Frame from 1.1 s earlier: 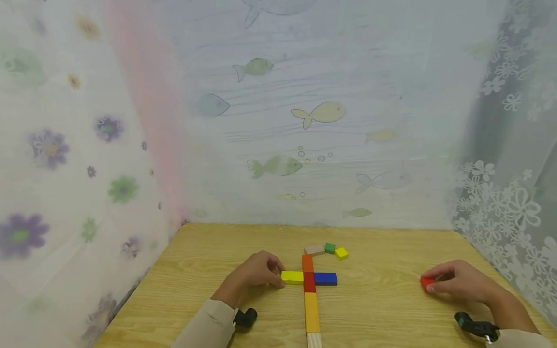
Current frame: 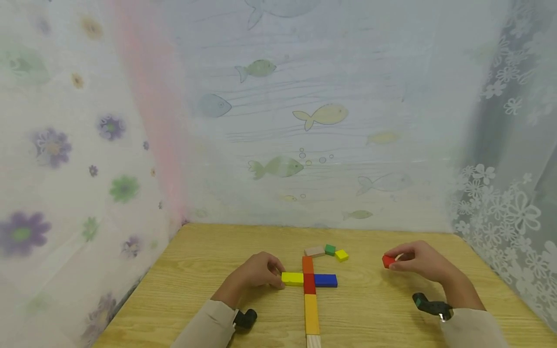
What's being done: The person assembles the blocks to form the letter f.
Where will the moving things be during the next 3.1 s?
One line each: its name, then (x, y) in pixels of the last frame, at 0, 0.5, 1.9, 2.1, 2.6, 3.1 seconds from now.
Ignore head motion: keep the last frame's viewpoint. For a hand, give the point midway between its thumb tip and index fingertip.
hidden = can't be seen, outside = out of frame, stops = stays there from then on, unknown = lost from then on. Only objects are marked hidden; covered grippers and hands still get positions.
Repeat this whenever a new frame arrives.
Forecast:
small red block: (388, 261) (371, 254) (349, 263) stops
right hand: (385, 260) (367, 253) (347, 263) stops

